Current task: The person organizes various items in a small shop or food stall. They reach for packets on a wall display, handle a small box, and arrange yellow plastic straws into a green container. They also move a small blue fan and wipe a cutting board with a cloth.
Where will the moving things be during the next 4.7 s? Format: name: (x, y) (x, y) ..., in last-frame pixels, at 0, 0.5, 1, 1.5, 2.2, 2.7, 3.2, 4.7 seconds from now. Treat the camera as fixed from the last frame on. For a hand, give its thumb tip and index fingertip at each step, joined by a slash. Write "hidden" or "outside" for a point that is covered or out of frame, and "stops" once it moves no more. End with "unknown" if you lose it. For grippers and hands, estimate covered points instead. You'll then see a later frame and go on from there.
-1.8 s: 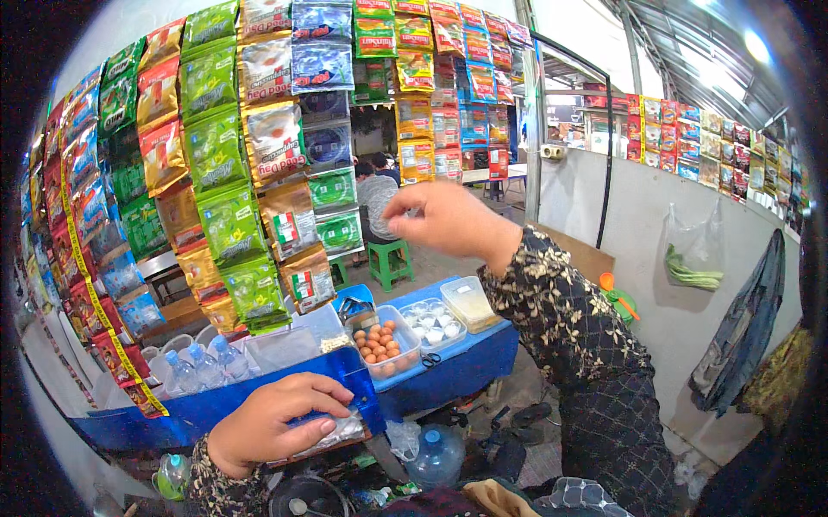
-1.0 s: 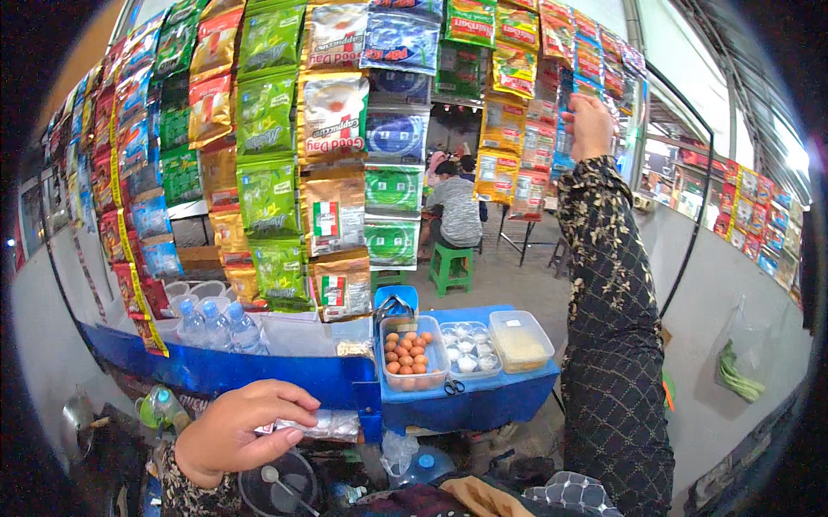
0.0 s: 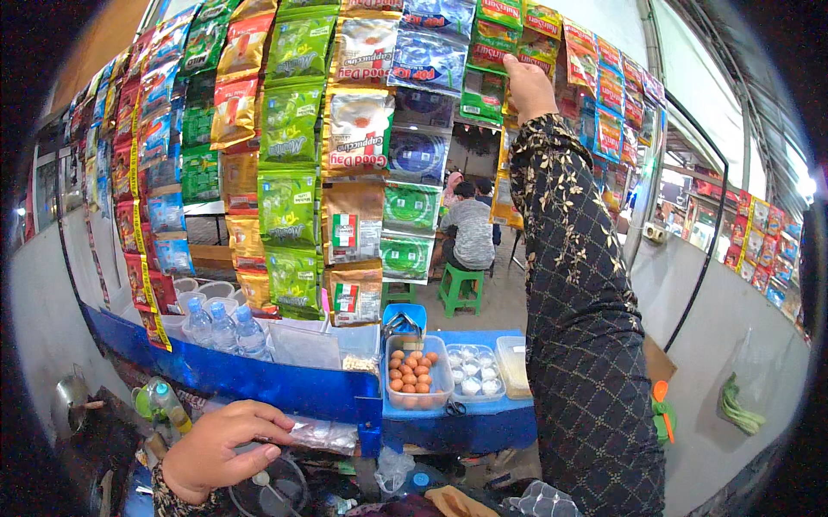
green NutriSari sachet strip: (489, 59) (493, 46) (510, 43) (507, 21) (507, 57) stops
yellow NutriSari sachet strip: (536, 54) (536, 54) (536, 54) (536, 54) (533, 118) (530, 114) (528, 115) (529, 125)
blue NutriSari sachet strip: (609, 116) (609, 116) (609, 116) (609, 116) (609, 116) (609, 116) (609, 116) (604, 148)
left hand: (280, 457)/(287, 441) (282, 462)/(285, 445) (286, 466)/(289, 449) (277, 455)/(282, 441) (297, 427)/(301, 414) unknown
right hand: (504, 56)/(510, 68) (505, 46)/(503, 52) (523, 40)/(531, 46) (536, 11)/(544, 7) (560, 51)/(553, 49) (545, 90)/(555, 95) (540, 97)/(545, 93) (618, 90)/(612, 107)

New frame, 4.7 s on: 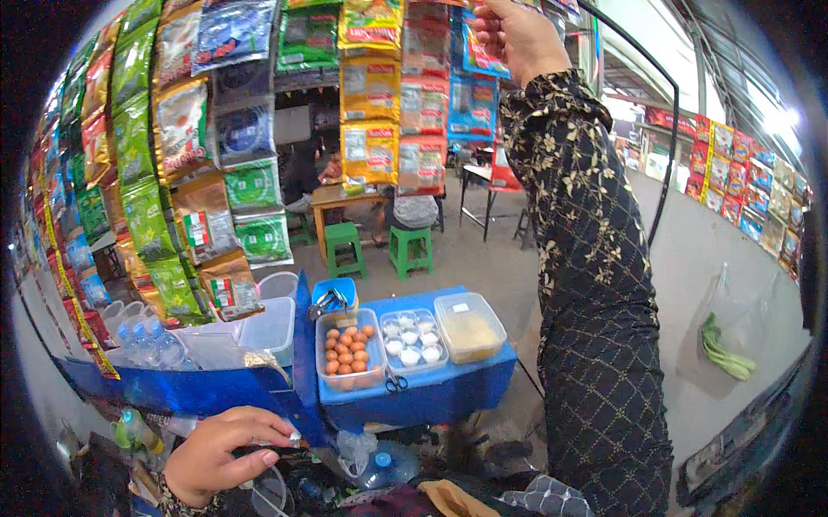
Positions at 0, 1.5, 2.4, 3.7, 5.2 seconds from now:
short purple sachet strip: hidden hidden (545, 17) (565, 12) (566, 21)
left hand: (278, 462)/(286, 444) (320, 495)/(330, 486) (416, 446)/(414, 429) (413, 430)/(408, 415) (480, 413)/(479, 394)
right hand: outside/(481, 11) (566, 199)/(577, 202) (555, 47)/(561, 49) (563, 37)/(564, 25) (483, 20)/(489, 1)

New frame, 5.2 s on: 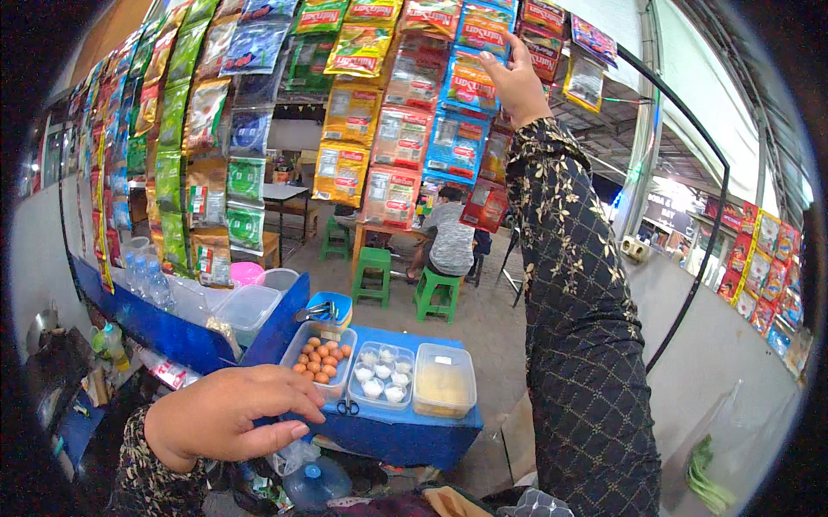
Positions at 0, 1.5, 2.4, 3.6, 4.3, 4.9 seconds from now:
yellow NutriSari sachet strip: (354, 83) (354, 83) (371, 63) (248, 142) (248, 142) hidden
orange-pink NutriSari sachet strip: (411, 97) (431, 67) (457, 18) hidden hidden hidden
blue NutriSari sachet strip: (468, 90) (445, 10) (445, 10) hidden hidden hidden
left hand: (301, 438)/(314, 422) (142, 453)/(147, 440) (120, 461)/(124, 448) (87, 422)/(94, 419) (82, 429)/(91, 450) (82, 366)/(85, 360)
right hand: (484, 54)/(498, 36) (448, 23)/(453, 14) (384, 42)/(403, 19) (214, 270)/(211, 233) (278, 493)/(276, 487) (242, 483)/(243, 479)

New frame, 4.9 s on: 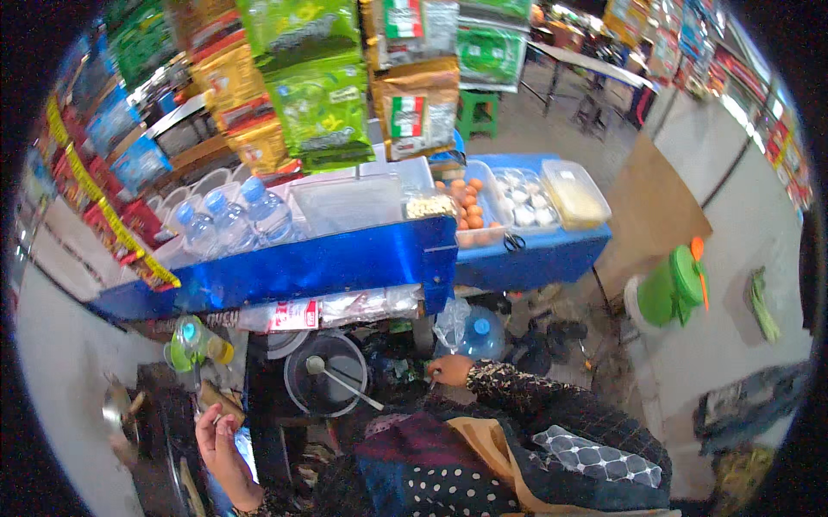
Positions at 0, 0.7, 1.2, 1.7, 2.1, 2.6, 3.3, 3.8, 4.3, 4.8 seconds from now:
yellow-green stapler: (219, 458) (219, 458) (219, 458) (219, 458) (219, 458) (219, 458) (219, 458) (217, 455) outside outside
left hand: (221, 423)/(214, 408) (267, 350)/(268, 345) (325, 326)/(324, 325) (321, 322)/(322, 319) (322, 331)/(323, 328) (297, 451)/(299, 441) outside outside outside outside
right hand: (435, 378)/(429, 372) (474, 219)/(471, 217) (465, 238)/(458, 228) (469, 214)/(471, 215) (469, 218)/(470, 216) (452, 346)/(444, 340) (273, 459)/(266, 457) (228, 458)/(222, 446) outside outside

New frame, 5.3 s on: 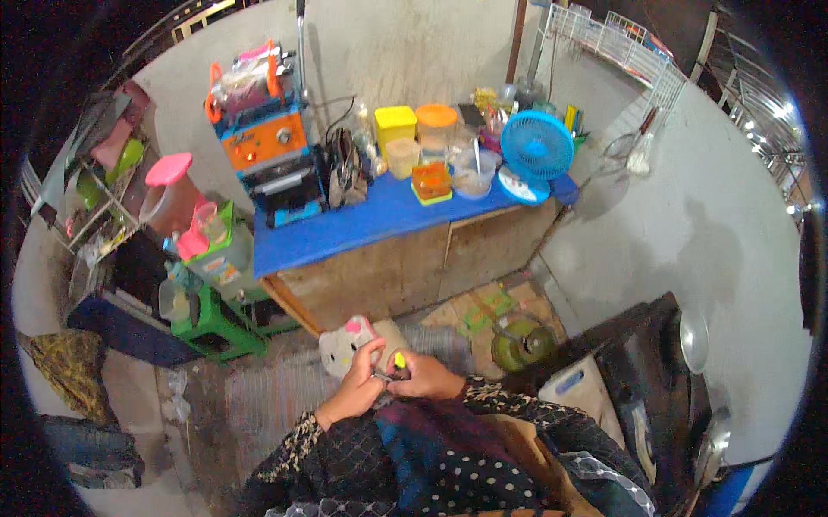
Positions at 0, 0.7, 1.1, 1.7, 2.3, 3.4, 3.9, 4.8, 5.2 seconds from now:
yellow-green stapler: (395, 368) (389, 257) (479, 120) hidden hidden (266, 241) (262, 242) (305, 221) (310, 230)
small green and white staple box: hidden hidden hidden hidden hidden (276, 285) (270, 280) (290, 277) (287, 264)
left hand: (380, 379)/(381, 344) (332, 285)/(333, 271) (334, 255)/(337, 248) (412, 39)/(415, 29) (348, 120)/(346, 109) (258, 264)/(285, 267) (256, 271)/(277, 271) (274, 267)/(290, 263) (270, 262)/(291, 257)
right hand: (387, 391)/(391, 372) (385, 276)/(385, 268) (469, 114)/(470, 116) (507, 114)/(515, 117) (518, 103)/(525, 105) (273, 256)/(263, 250) (271, 257)/(255, 252) (304, 242)/(290, 241) (320, 243)/(295, 244)

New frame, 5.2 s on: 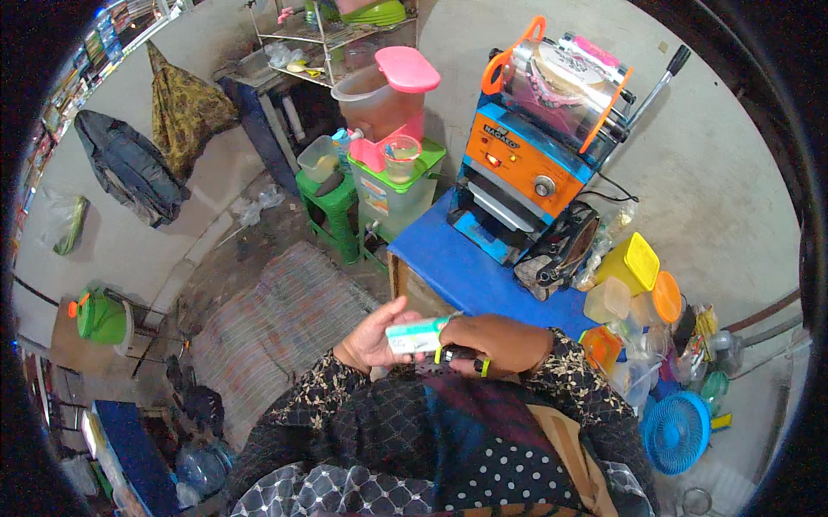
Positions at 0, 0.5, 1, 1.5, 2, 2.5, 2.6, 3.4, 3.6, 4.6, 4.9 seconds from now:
yellow-green stapler: (462, 357) (453, 354) (470, 350) (478, 346) (493, 331) (484, 330) (477, 324) (482, 318) (492, 304) (470, 335) (510, 317)
small green and white staple box: (415, 336) (422, 317) (427, 319) (426, 318) (436, 318) (437, 323) (439, 324) (455, 350) (447, 333) (435, 309) (434, 312)
left hand: (407, 302)/(428, 321) (400, 299)/(417, 308) (401, 300)/(420, 307) (399, 303)/(419, 310) (437, 342)/(438, 318) (438, 346)/(435, 329) (437, 348)/(435, 328) (442, 363)/(459, 324) (439, 354)/(446, 316) (442, 330)/(445, 295) (434, 332)/(435, 296)
right hand: (457, 368)/(438, 344) (444, 358)/(432, 335) (459, 355)/(446, 328) (457, 354)/(451, 319) (465, 333)/(462, 297) (475, 331)/(474, 300) (469, 330)/(467, 299) (465, 327)/(461, 311) (478, 310)/(475, 287) (458, 371)/(460, 306) (504, 341)/(499, 282)

